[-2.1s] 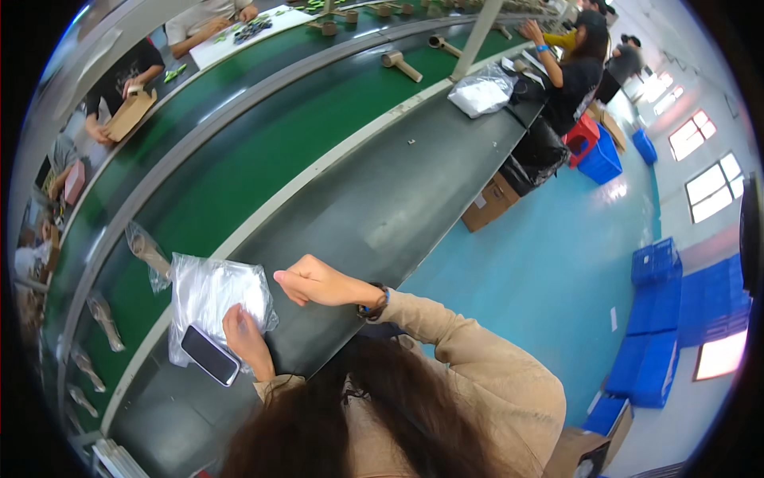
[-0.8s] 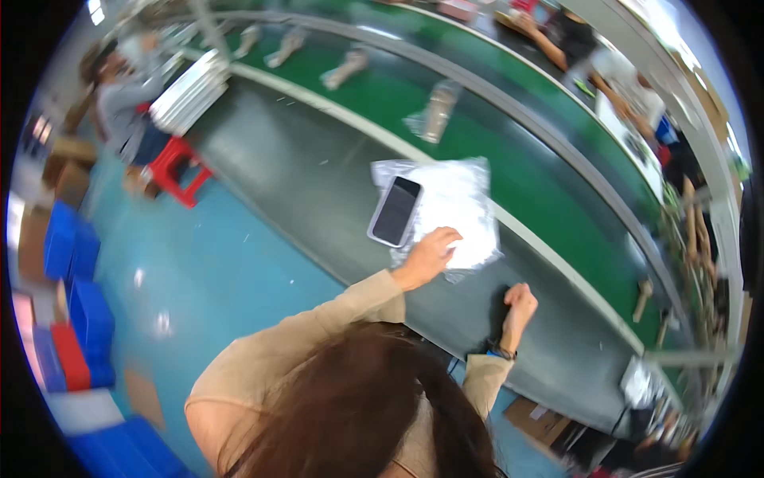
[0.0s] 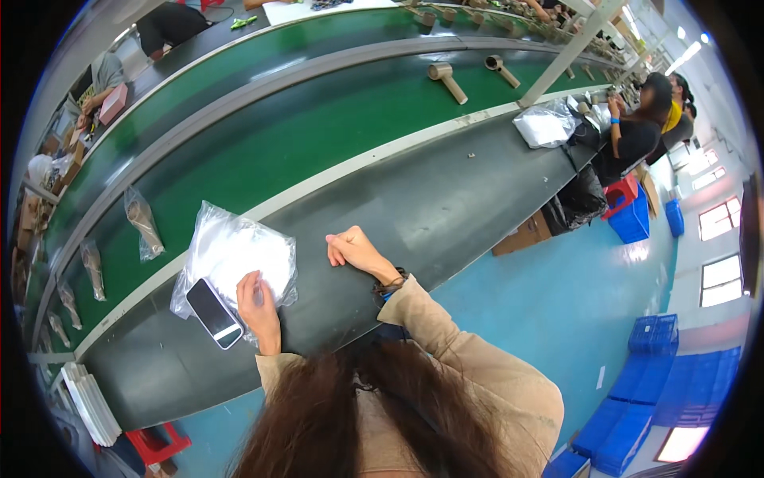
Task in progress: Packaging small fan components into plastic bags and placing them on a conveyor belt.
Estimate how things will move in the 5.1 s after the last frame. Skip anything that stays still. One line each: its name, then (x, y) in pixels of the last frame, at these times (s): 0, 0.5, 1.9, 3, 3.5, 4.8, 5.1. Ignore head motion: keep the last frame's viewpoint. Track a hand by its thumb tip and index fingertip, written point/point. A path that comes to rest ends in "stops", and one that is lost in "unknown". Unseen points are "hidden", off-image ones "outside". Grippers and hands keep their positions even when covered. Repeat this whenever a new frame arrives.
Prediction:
beige handheld fan: (446, 80) (428, 75) (253, 275) (226, 240) (252, 245) (260, 142) (260, 142)
beige handheld fan: (501, 69) (501, 69) (501, 69) (501, 69) (501, 69) (435, 73) (451, 69)
clear plastic bag: hidden hidden (241, 277) (235, 251) (255, 238) (260, 141) (260, 141)
left hand: (261, 284)/(256, 273) (263, 294)/(256, 283) (250, 293)/(233, 258) (196, 244)/(195, 244) (210, 222)/(205, 213) (262, 296)/(261, 292) (273, 288)/(269, 280)
right hand: (325, 235)/(341, 262) (418, 83)/(428, 69) (273, 295)/(254, 255) (245, 243)/(232, 217) (235, 184)/(234, 186) (439, 69)/(433, 57) (451, 71)/(444, 59)

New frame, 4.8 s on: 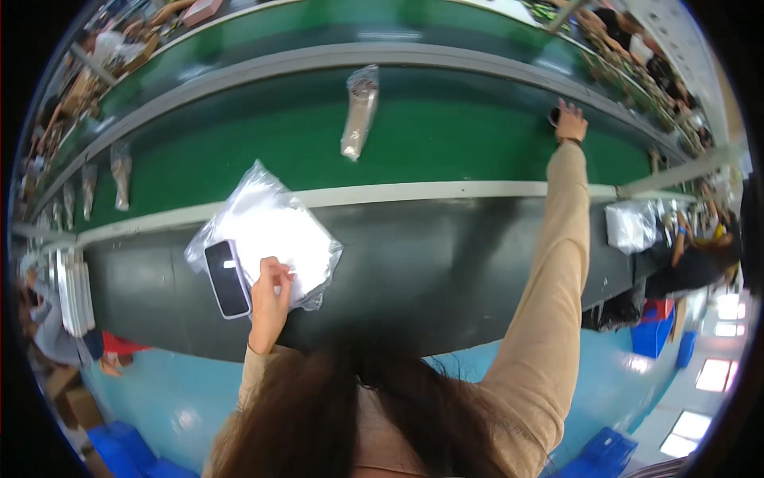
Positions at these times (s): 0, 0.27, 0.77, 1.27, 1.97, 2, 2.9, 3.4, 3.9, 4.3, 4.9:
beige handheld fan: (556, 117) (571, 120) (531, 105) (352, 295) (228, 348) (225, 349) (217, 367) (221, 360) (233, 328) (230, 331) (218, 349)
clear plastic bag: hidden hidden hidden hidden (225, 319) (221, 320) (250, 345) (245, 326) (248, 308) (243, 312) (225, 335)
left hand: (286, 274)/(287, 271) (300, 274)/(301, 263) (293, 268)/(293, 249) (292, 267)/(296, 255) (266, 261)/(271, 248) (265, 260)/(269, 248) (269, 222)/(278, 212) (272, 228)/(278, 218) (272, 214)/(278, 203) (273, 214)/(279, 203) (284, 197)/(285, 175)
right hand: (561, 115)/(560, 99) (570, 120)/(568, 104) (549, 104)/(556, 97) (403, 267)/(403, 242) (288, 287)/(293, 253) (285, 286)/(288, 251) (297, 248)/(305, 251) (276, 236)/(277, 237) (311, 255)/(302, 247) (312, 260)/(304, 256) (333, 220)/(329, 211)

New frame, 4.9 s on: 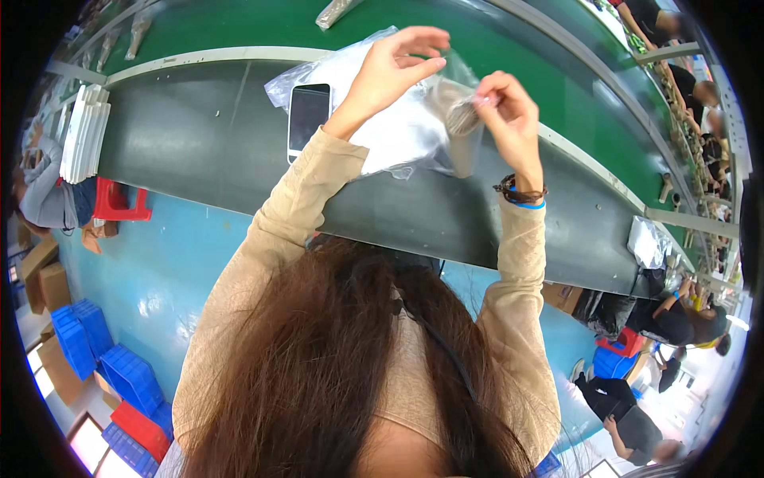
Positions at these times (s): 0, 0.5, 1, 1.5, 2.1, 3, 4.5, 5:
beige handheld fan: (457, 122) (504, 45) outside stops
clear plastic bag: (454, 117) (496, 46) outside stops
left hand: (437, 63)/(443, 47) (404, 165)/(406, 148) (398, 155)/(395, 148) (393, 146)/(394, 137) (392, 138)/(394, 120) (384, 141)/(384, 137) (389, 142)/(388, 137) (391, 148)/(389, 141)
right hand: (475, 101)/(477, 92) (509, 20)/(508, 13) (516, 70)/(525, 59) (496, 128)/(494, 121) (489, 127)/(485, 122) (544, 455)/(543, 443) (433, 169)/(436, 163) (408, 173)/(415, 167)

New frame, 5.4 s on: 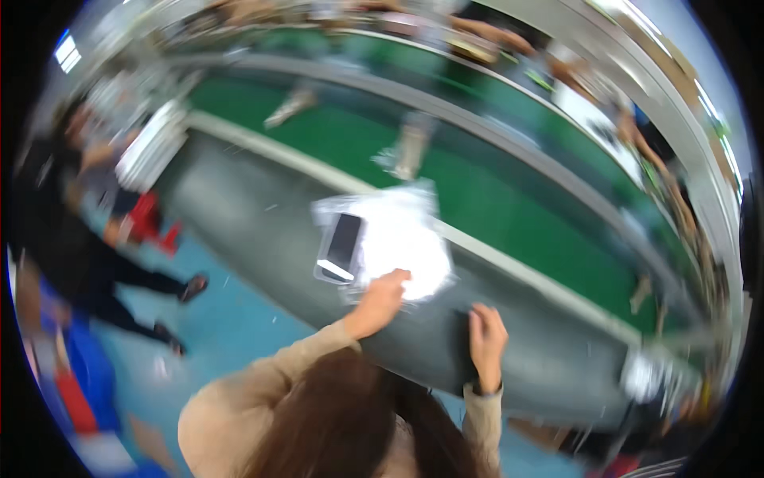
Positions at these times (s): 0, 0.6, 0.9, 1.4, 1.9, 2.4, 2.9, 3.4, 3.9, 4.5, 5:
beige handheld fan: (641, 293) (641, 293) (641, 293) (641, 293) (641, 293) (641, 293) (615, 246) (587, 259) (535, 280) (449, 294) (451, 314)
left hand: (400, 288)/(408, 280) (399, 288)/(402, 280) (390, 286)/(402, 275) (389, 281)/(399, 275) (385, 281)/(395, 275) (382, 279)/(390, 274) (370, 276)/(379, 269) (362, 269)/(370, 261) (400, 279)/(412, 265) (396, 274)/(414, 254) (404, 275)/(421, 251)
right hand: (476, 314)/(476, 308) (480, 293)/(483, 284) (494, 289)/(497, 280) outside (538, 393)/(534, 397) (598, 373)/(616, 361) (604, 246)/(625, 249) (608, 244)/(611, 244) (553, 289)/(566, 274) (435, 315)/(482, 308) (428, 333)/(481, 350)

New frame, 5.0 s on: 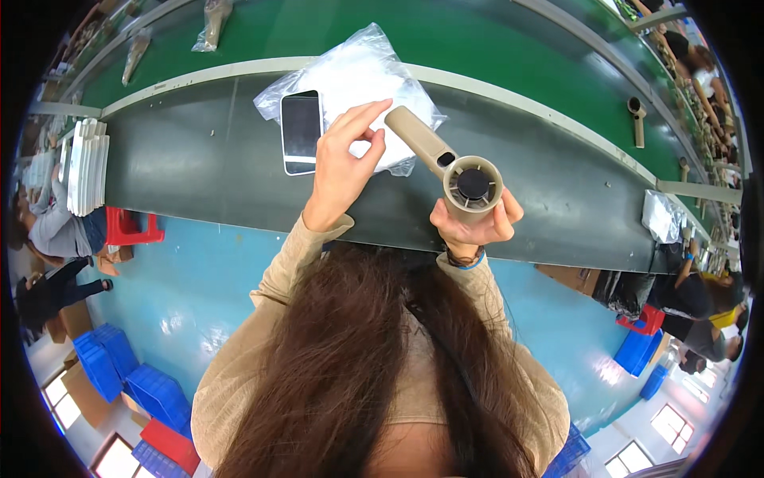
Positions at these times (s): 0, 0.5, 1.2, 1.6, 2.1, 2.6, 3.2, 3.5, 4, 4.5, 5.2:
beige handheld fan: (451, 165) (444, 142) (391, 108) (394, 111) (401, 123) (395, 131) (495, 31) (474, 23) stops
beige handheld fan: (637, 118) (637, 118) (637, 118) (637, 118) (637, 118) (637, 118) (637, 118) (637, 118) (595, 85) (579, 97) (439, 167)
clear plastic bag: hidden hidden (376, 124) (394, 123) (402, 128) (397, 125) (488, 33) (468, 26) stops
left hand: (382, 134)/(392, 100) (395, 147)/(409, 112) (370, 92)/(392, 62) (354, 87)/(357, 76) (376, 82)/(378, 76) (391, 83)/(397, 78) (401, 157)/(398, 146) (391, 147)/(391, 142) (380, 142)/(379, 131) (386, 145)/(389, 129) (379, 137)/(387, 127)
right hand: (431, 195)/(500, 202) (425, 161)/(475, 143) (396, 130)/(383, 75) (387, 127)/(390, 76) (415, 114)/(415, 111) (418, 88)/(414, 92) outside (531, 10)/(533, 3) (594, 75)/(591, 62) (589, 87)/(588, 77) (441, 180)/(482, 149)

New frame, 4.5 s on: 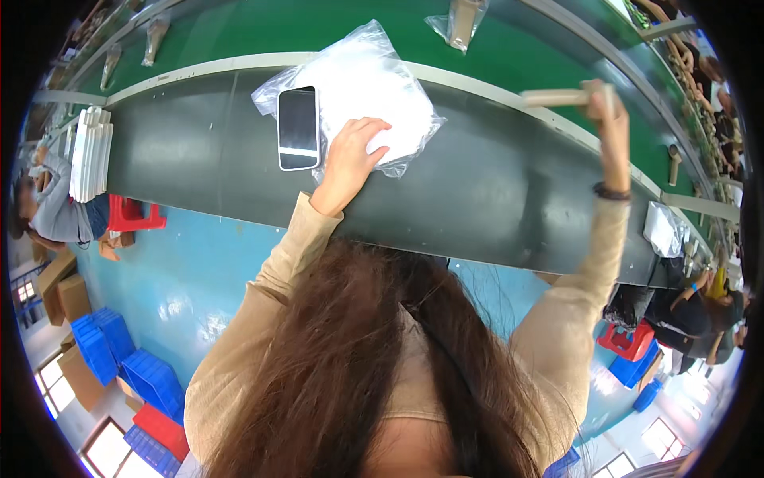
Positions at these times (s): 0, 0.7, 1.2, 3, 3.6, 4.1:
beige handheld fan: (579, 99) (427, 170) (397, 146) (485, 26) (466, 13) (466, 13)
clear plastic bag: hidden hidden (365, 137) (481, 26) (464, 15) (464, 15)
left hand: (381, 144)/(384, 128) (374, 136)/(382, 126) (376, 125)/(389, 108) (385, 150)/(385, 136) (382, 138)/(379, 117) (381, 141)/(381, 134)
right hand: (590, 89)/(590, 79) (434, 181)/(477, 151) (386, 152)/(433, 122) outside (548, 112)/(534, 112) (525, 149)/(513, 150)

